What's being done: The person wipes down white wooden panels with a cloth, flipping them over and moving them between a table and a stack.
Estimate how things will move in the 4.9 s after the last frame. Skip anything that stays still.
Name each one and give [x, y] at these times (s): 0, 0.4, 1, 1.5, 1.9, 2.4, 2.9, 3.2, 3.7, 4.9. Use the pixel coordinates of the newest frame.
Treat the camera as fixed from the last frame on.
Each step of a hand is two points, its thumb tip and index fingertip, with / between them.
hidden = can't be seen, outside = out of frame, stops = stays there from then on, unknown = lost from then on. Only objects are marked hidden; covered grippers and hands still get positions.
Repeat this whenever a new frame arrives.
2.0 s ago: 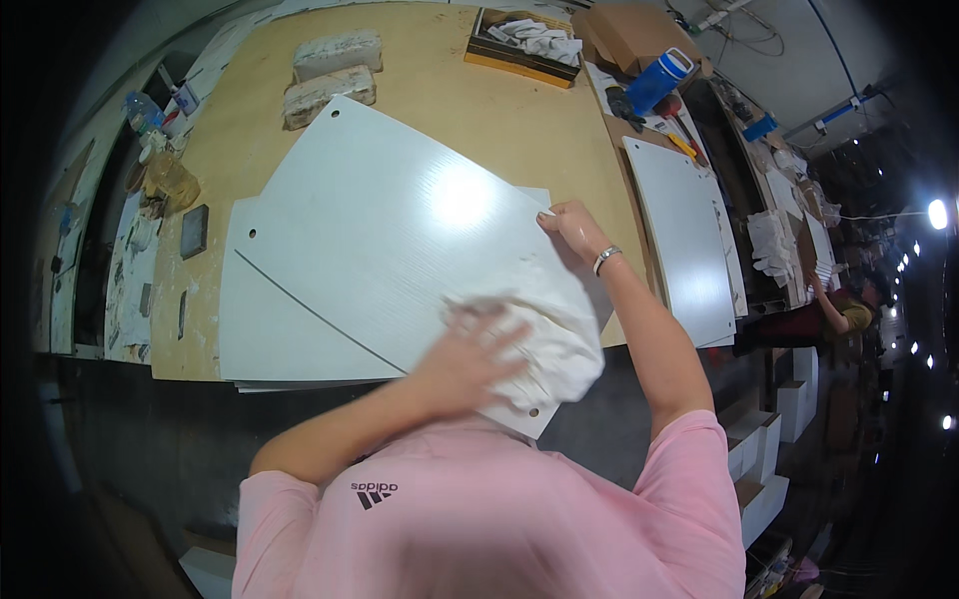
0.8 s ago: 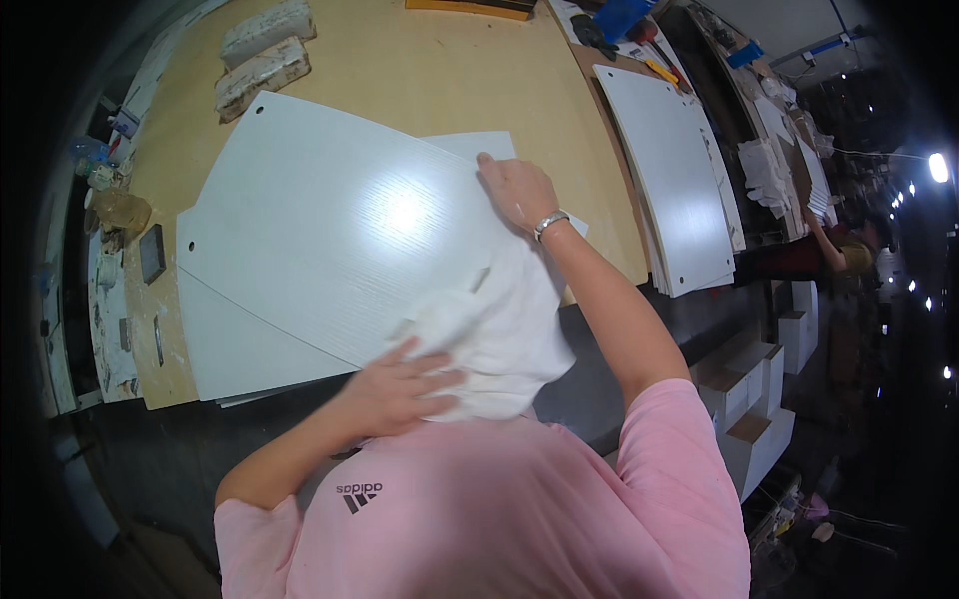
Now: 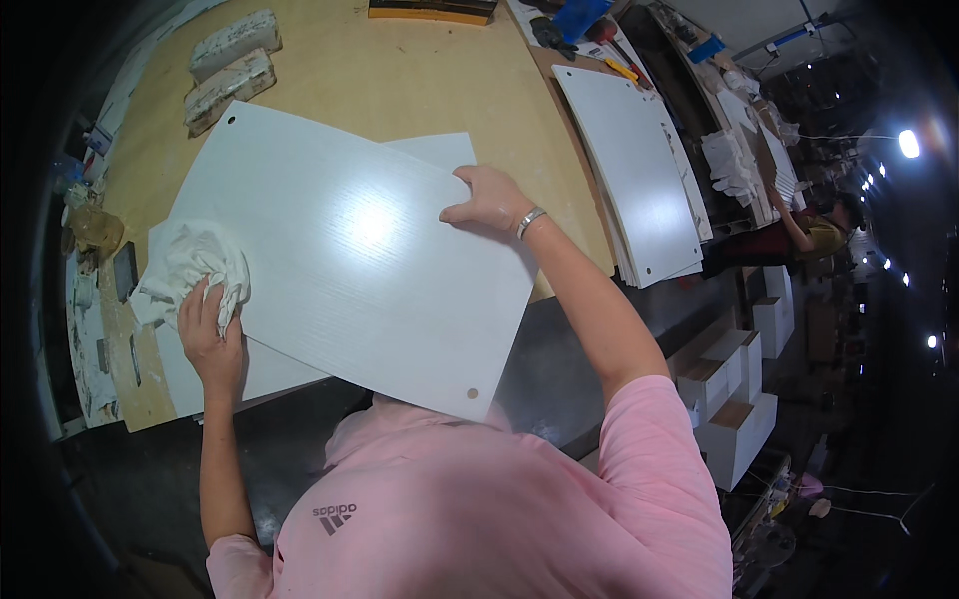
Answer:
white cloth: [192, 270] [192, 269] [193, 270] [303, 176] [565, 401] [224, 230] [321, 360] [263, 247] [312, 225] [315, 229]
left hand: [225, 317]/[219, 287] [227, 317]/[219, 287] [226, 318]/[220, 287] [355, 234]/[362, 205] [524, 401]/[548, 385] [238, 283]/[239, 249] [271, 380]/[286, 362] [225, 284]/[207, 249] [336, 357]/[331, 288] [326, 349]/[331, 290]
right hand: [451, 212]/[459, 192] [452, 214]/[458, 189] [454, 212]/[456, 192] [450, 139]/[453, 182] [432, 175]/[446, 187] [444, 181]/[472, 188] [439, 178]/[456, 189] stops

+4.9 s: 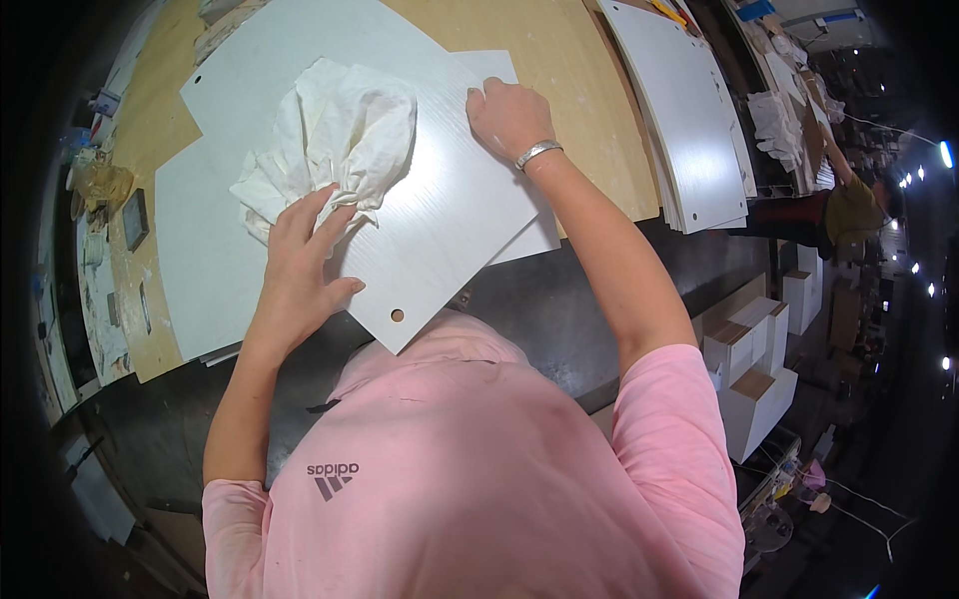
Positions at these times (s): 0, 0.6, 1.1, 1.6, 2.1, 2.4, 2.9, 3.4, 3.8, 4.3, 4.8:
white cloth: [333, 147] [377, 156] [384, 310] [479, 281] [649, 210] [643, 195] [644, 181] [642, 179] [398, 55] [362, 94] [330, 89]
white wooden panel: [370, 162] [368, 160] [349, 132] [509, 99] [678, 112] [685, 112] [688, 115] [680, 116] [689, 108] stops
left hand: [342, 278]/[349, 212] [393, 285]/[392, 232] [333, 328]/[339, 311] [430, 267]/[443, 267] [642, 193]/[635, 195] [639, 169]/[634, 171] [640, 152]/[635, 152] [625, 141]/[622, 142] [291, 74]/[297, 63] [369, 165]/[360, 121] [366, 136]/[373, 100]
right hand: [473, 93]/[491, 105] [472, 93]/[492, 104] [477, 96]/[494, 109] [602, 127]/[604, 145] [712, 164]/[708, 175] [708, 156]/[713, 160] [709, 159]/[716, 168] [709, 159]/[718, 163] [619, 145]/[626, 131] [506, 186]/[543, 153] [539, 161]/[550, 151]

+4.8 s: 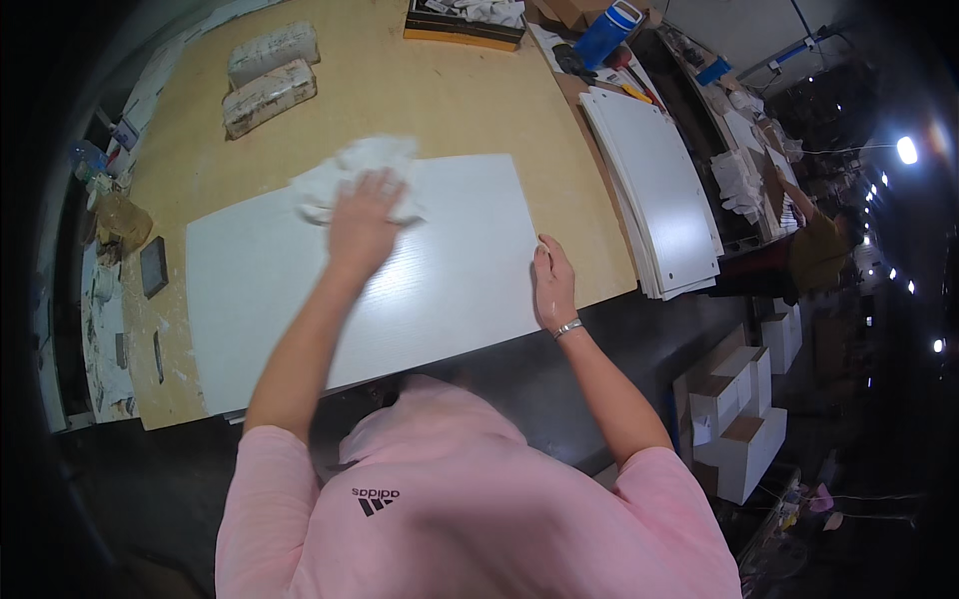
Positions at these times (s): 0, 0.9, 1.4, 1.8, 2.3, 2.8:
white cloth: [360, 177] [172, 362] [228, 298] [408, 231] [426, 161] [472, 174]
left hand: [391, 225]/[398, 192] [182, 386]/[163, 366] [253, 306]/[235, 271] [441, 275]/[428, 230] [443, 198]/[446, 156] [468, 207]/[477, 179]
right hand: [537, 250]/[545, 240] [517, 252]/[529, 254] [525, 252]/[537, 254] [534, 249]/[537, 261] [556, 249]/[545, 249] [490, 317]/[507, 276]

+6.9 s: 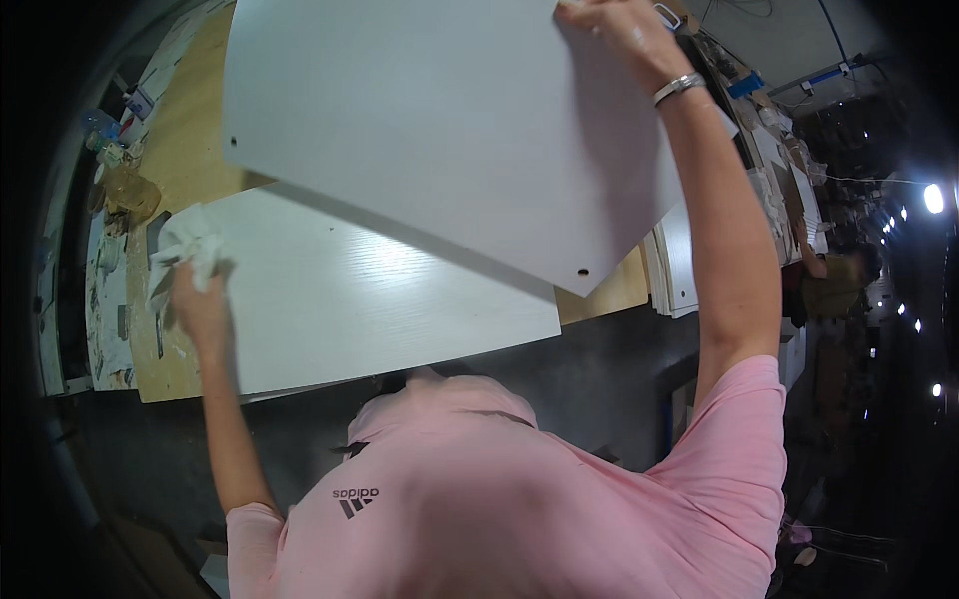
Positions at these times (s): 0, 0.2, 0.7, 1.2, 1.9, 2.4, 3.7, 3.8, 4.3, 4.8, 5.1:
white cloth: [192, 243] [484, 292] [203, 232] [530, 315] [263, 252] [187, 230] [273, 150] [419, 174] [366, 187] [435, 334] [155, 306]
white wooden panel: [457, 112] [533, 85] [504, 138] [394, 229] [379, 260] [373, 262] [387, 254] [380, 255] [407, 270] [397, 266] [381, 265]
left hand: [225, 265]/[208, 245] [499, 350]/[517, 329] [199, 270]/[194, 247] [495, 399]/[516, 372] [310, 305]/[292, 278] [200, 257]/[182, 236] [324, 179]/[324, 143] [431, 244]/[455, 207] [339, 225]/[351, 192] [377, 366]/[401, 349] [168, 303]/[164, 292]
right hand: [572, 15]/[590, 29] outside [688, 48]/[678, 56] [505, 163]/[529, 185] [474, 186]/[498, 204] [469, 184]/[492, 203] [473, 174]/[491, 204] [480, 168]/[496, 204] [463, 173]/[477, 205] [459, 181]/[478, 198] [459, 178]/[480, 198]

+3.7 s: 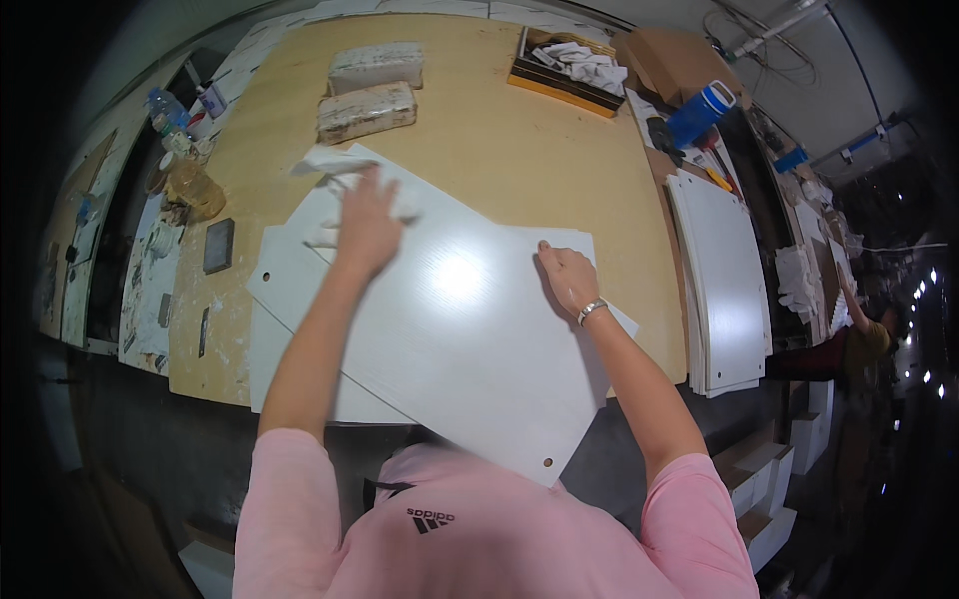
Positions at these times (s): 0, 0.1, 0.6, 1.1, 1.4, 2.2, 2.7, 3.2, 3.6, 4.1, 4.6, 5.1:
white cloth: [348, 192] [486, 240] [437, 247] [486, 393] [206, 313] [453, 419] [648, 315] [663, 284] [666, 330] [662, 261] [670, 267] [675, 391]
white wooden panel: [447, 311] [439, 311] [460, 328] [451, 322] [437, 318] [545, 323] [696, 299] [708, 282] [707, 285] [697, 280] [699, 282] [719, 294]
left hand: [395, 229]/[397, 194] [491, 308]/[517, 276] [407, 278]/[422, 249] [426, 415]/[453, 403] [222, 314]/[217, 301] [466, 407]/[474, 398] [666, 307]/[659, 310] [678, 292]/[670, 291] [684, 329]/[677, 326] [683, 253]/[673, 256] [685, 267]/[678, 263] [690, 381]/[678, 385]
right hand: [537, 247]/[549, 276] [543, 242]/[553, 276] [527, 244]/[536, 275] [523, 251]/[537, 268] [522, 249]/[539, 268] [633, 286]/[638, 314] [738, 310]/[732, 329] [743, 306]/[744, 318] [738, 318]/[738, 327] [734, 258]/[735, 263] [727, 253]/[730, 260] [751, 336]/[742, 350]

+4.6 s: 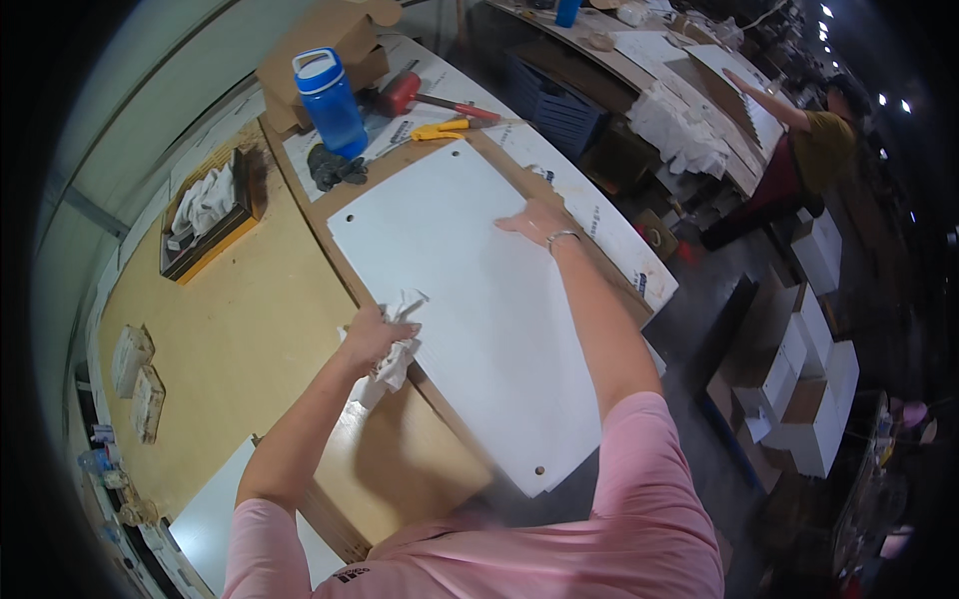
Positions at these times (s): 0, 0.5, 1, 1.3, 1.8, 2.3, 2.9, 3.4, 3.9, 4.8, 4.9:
white cloth: [390, 352] [477, 503] [497, 511] [481, 510] [253, 512] [251, 553] [236, 544] [234, 499] [318, 527] [166, 531] [192, 536]
white wooden panel: [479, 299] [501, 309] [505, 322] [507, 324] [475, 334] stops
left hand: [414, 329]/[405, 329] [498, 478]/[494, 480] [522, 470]/[518, 480] [506, 478]/[499, 483] [197, 502]/[215, 480] [208, 548]/[231, 528] [233, 555]/[202, 518] [254, 500]/[238, 483] [326, 540]/[326, 526] [179, 531]/[167, 520] [205, 531]/[191, 514]
right hand: [495, 227]/[524, 218] [608, 314]/[619, 326] [603, 326]/[616, 341] [611, 318]/[622, 318] [469, 387]/[471, 378] [293, 556]/[271, 530] [255, 566]/[245, 553] [359, 529]/[365, 510] [366, 537]/[357, 522] [367, 531]/[361, 515] [372, 528]/[367, 512]

